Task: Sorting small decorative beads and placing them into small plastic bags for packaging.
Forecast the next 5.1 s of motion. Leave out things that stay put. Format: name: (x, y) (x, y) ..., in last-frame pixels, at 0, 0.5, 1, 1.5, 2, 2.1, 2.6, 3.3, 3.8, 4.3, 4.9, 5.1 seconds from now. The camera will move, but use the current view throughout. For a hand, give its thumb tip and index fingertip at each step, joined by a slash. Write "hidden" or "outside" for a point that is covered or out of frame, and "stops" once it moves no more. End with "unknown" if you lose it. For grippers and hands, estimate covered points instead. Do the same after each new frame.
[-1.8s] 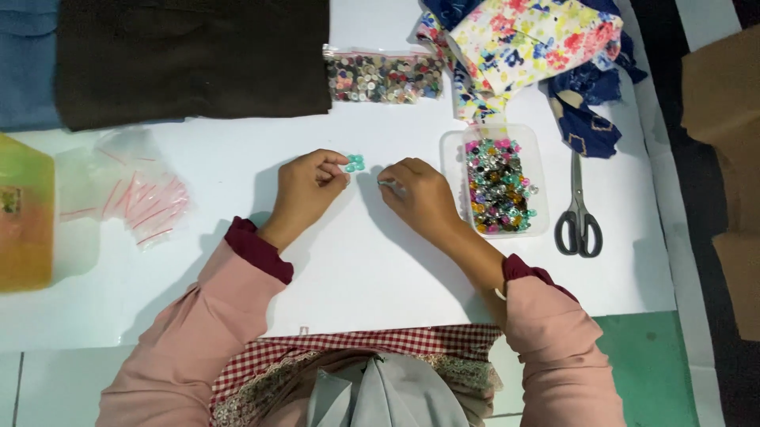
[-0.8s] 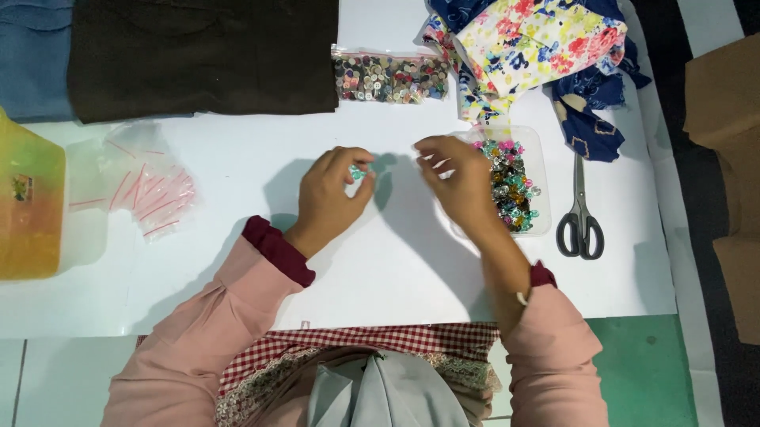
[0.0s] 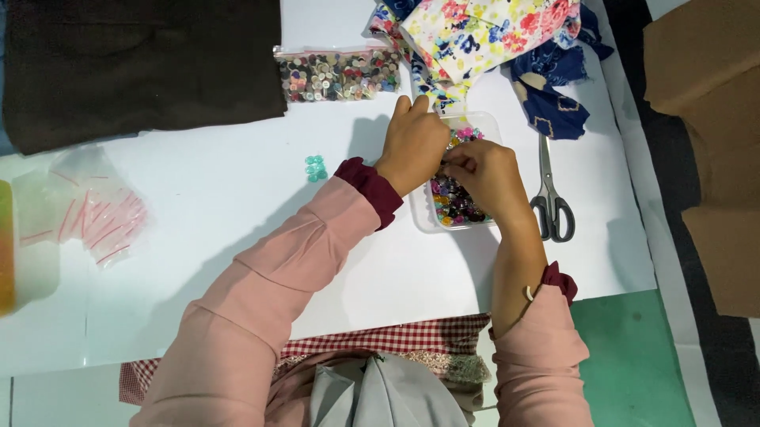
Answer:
small clear zip bag: hidden hidden hidden hidden hidden hidden hidden hidden hidden hidden (80, 227) (160, 194)
teal bead: hidden hidden hidden hidden (357, 171) (350, 174) (322, 185) (326, 180) stops
left hand: (438, 134)/(429, 149) (440, 144)/(436, 160) (446, 144)/(443, 159) (448, 141)/(447, 138) (316, 183)/(316, 176) (307, 192)/(306, 186) (303, 193)/(302, 183) (84, 226)/(59, 206) (61, 260)/outside (53, 254)/outside (109, 221)/(98, 212) (177, 187)/(173, 185)
right hand: (451, 172)/(449, 159) (468, 152)/(464, 135) (471, 150)/(465, 134) (476, 140)/(475, 128) (370, 178)/(353, 174) (348, 186)/(334, 182) (330, 190)/(318, 165) (178, 223)/(151, 220) (79, 230)/(50, 214) (50, 224)/(49, 229) (90, 207)/(76, 204) (174, 179)/(158, 167)

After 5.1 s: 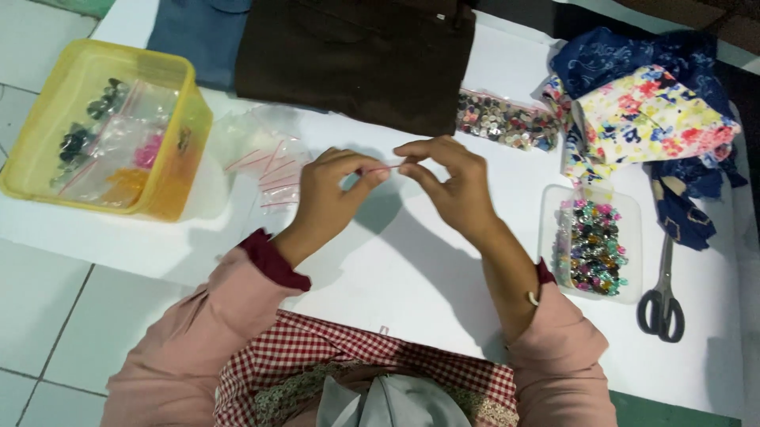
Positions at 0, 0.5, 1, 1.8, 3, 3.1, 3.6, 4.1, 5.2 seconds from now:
small clear zip bag: (378, 173) (459, 154) (447, 162) (452, 152) (444, 156) stops
teal bead: (458, 184) (458, 184) (458, 184) (458, 184) (476, 149) (480, 135) hidden hidden hidden
teal bead: (466, 186) (466, 186) (466, 186) (466, 186) (478, 148) (483, 134) hidden hidden hidden
teal bead: (466, 193) (466, 193) (466, 193) (466, 193) (466, 193) (466, 193) (466, 193) hidden (464, 143)
teal bead: (465, 200) (465, 200) (465, 200) (465, 200) (465, 200) (465, 200) (465, 200) (466, 200) (464, 145)
left hand: (389, 172)/(385, 170) (456, 151)/(449, 155) (448, 162)/(438, 173) (460, 169)/(456, 141) (460, 168)/(451, 137) (460, 170)/(452, 138) (462, 172)/(452, 141) (462, 171)/(456, 142) (469, 176)/(454, 145)
right hand: (399, 166)/(398, 152) (473, 146)/(475, 144) (451, 168)/(448, 157) (468, 148)/(469, 137) (478, 156)/(476, 141) (480, 144)/(482, 128) (468, 152)/(470, 135) (470, 190)/(460, 178) (462, 148)/(465, 136)

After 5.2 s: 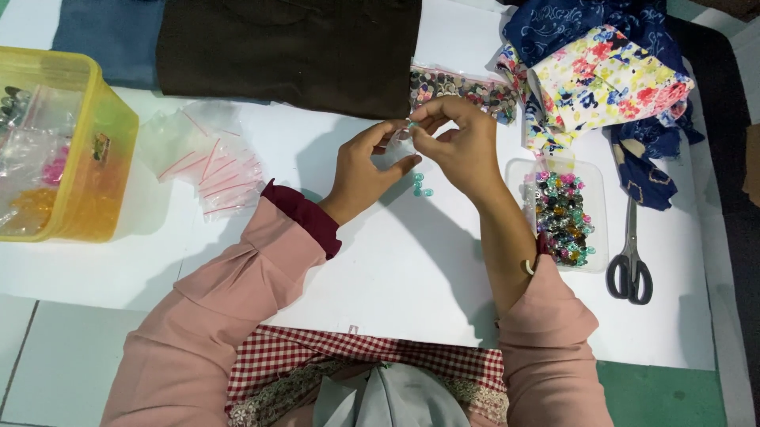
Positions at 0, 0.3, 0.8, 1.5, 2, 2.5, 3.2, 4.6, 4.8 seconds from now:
small clear zip bag: (398, 139) (398, 141) (397, 139) (398, 142) (399, 142) (396, 141) (400, 141) (393, 141) (382, 140)
teal bead: (418, 177) (418, 177) (421, 177) (433, 131) (408, 133) hidden hidden hidden hidden
teal bead: (418, 185) (418, 185) (418, 185) (436, 132) (411, 134) hidden hidden hidden hidden
teal bead: (417, 192) (417, 192) (417, 192) (417, 192) (417, 192) (417, 192) (433, 120) hidden hidden
teal bead: (427, 192) (427, 192) (427, 192) (427, 192) (427, 192) (431, 164) (436, 119) hidden hidden
left hand: (423, 159)/(405, 128) (422, 157)/(406, 125) (416, 154)/(402, 120) (417, 158)/(405, 123) (423, 160)/(409, 127) (416, 154)/(403, 119) (420, 157)/(403, 121) (405, 167)/(406, 145) (396, 178)/(394, 150)
right hand: (412, 130)/(414, 117) (419, 133)/(415, 116) (423, 184)/(412, 168) (429, 140)/(434, 123) (412, 137)/(414, 126) (419, 202)/(415, 183) (433, 129)/(432, 112) (419, 136)/(414, 119) (398, 140)/(405, 97)

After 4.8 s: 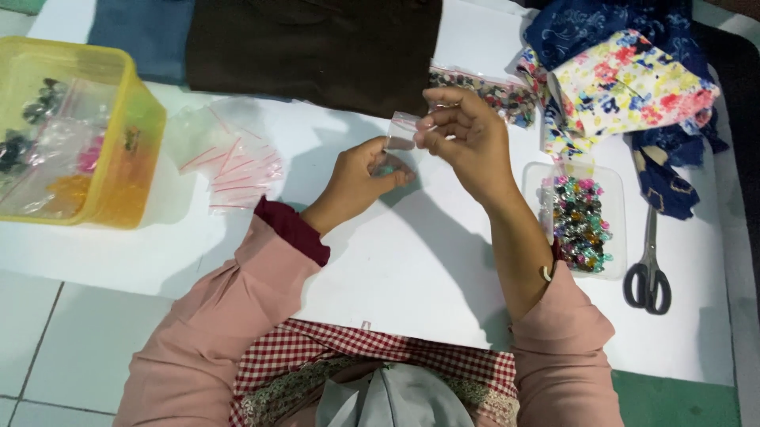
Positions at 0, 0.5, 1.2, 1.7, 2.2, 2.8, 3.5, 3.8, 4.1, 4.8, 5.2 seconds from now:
small clear zip bag: (401, 138) (269, 179) (82, 93) (107, 129) (109, 115) (109, 115) hidden hidden hidden hidden hidden
left hand: (413, 176)/(412, 148) (264, 185)/(263, 183) outside (73, 144)/(104, 134) outside (389, 170)/(408, 158) (571, 192)/(579, 188) (573, 188)/(567, 194) (568, 188)/(562, 195) (578, 185)/(582, 183) (574, 182)/(583, 179)
right hand: (417, 138)/(426, 95) (266, 167)/(266, 133) (80, 68)/(77, 78) (144, 102)/(134, 115) (117, 83)/(98, 81) (422, 163)/(416, 147) (600, 199)/(591, 189) (591, 199)/(585, 182) (586, 202)/(578, 188) (600, 192)/(597, 179) (580, 200)/(580, 193)

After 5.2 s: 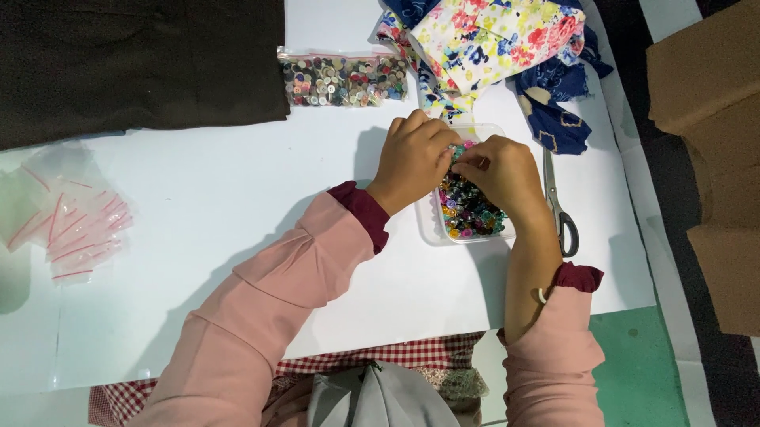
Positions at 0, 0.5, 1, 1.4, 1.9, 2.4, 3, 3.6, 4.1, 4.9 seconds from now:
teal bead: (456, 151) (416, 161) (322, 162) (316, 162) stops
left hand: (450, 149)/(457, 143) (414, 164)/(418, 159) (322, 169)/(324, 158) (317, 168)/(319, 160) (315, 171)/(317, 156) (337, 181)/(347, 171) (458, 147)/(457, 152) (459, 141)/(452, 158) (462, 148)/(463, 144) (307, 192)/(298, 187)
right hand: (464, 164)/(463, 157) (457, 166)/(457, 159) (443, 148)/(445, 137) (335, 160)/(326, 156) (334, 164)/(325, 161) (437, 132)/(431, 121) (479, 155)/(476, 145) (477, 158)/(475, 146) (474, 154)/(473, 144) (347, 175)/(341, 167)

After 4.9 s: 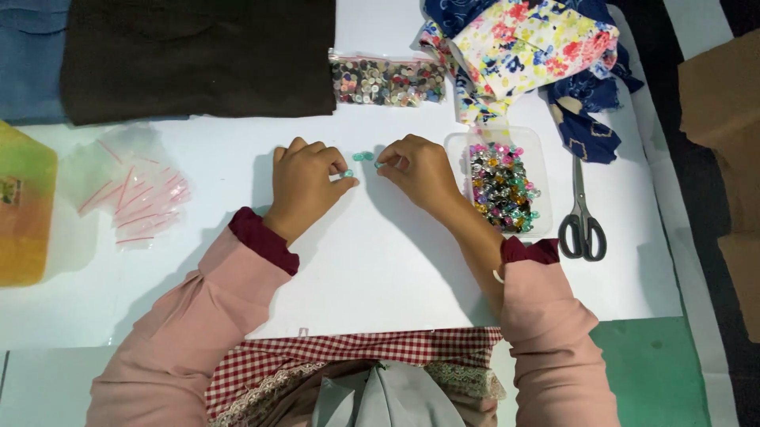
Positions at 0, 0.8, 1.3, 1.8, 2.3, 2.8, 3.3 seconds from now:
teal bead: hidden hidden hidden hidden (491, 200) (366, 181) (353, 176)
teal bead: hidden hidden hidden hidden (519, 187) (426, 178) (365, 174)
left hand: (349, 180)/(342, 175) (364, 169)/(360, 157) (465, 202)/(469, 196) (476, 204)/(478, 213) (478, 202)/(491, 196) (366, 185)/(374, 172) (347, 180)/(353, 172)
right hand: (387, 167)/(382, 159) (417, 148)/(416, 137) (530, 201)/(523, 191) (520, 209)/(512, 195) (522, 195)/(520, 182) (430, 183)/(430, 172) (376, 175)/(380, 167)

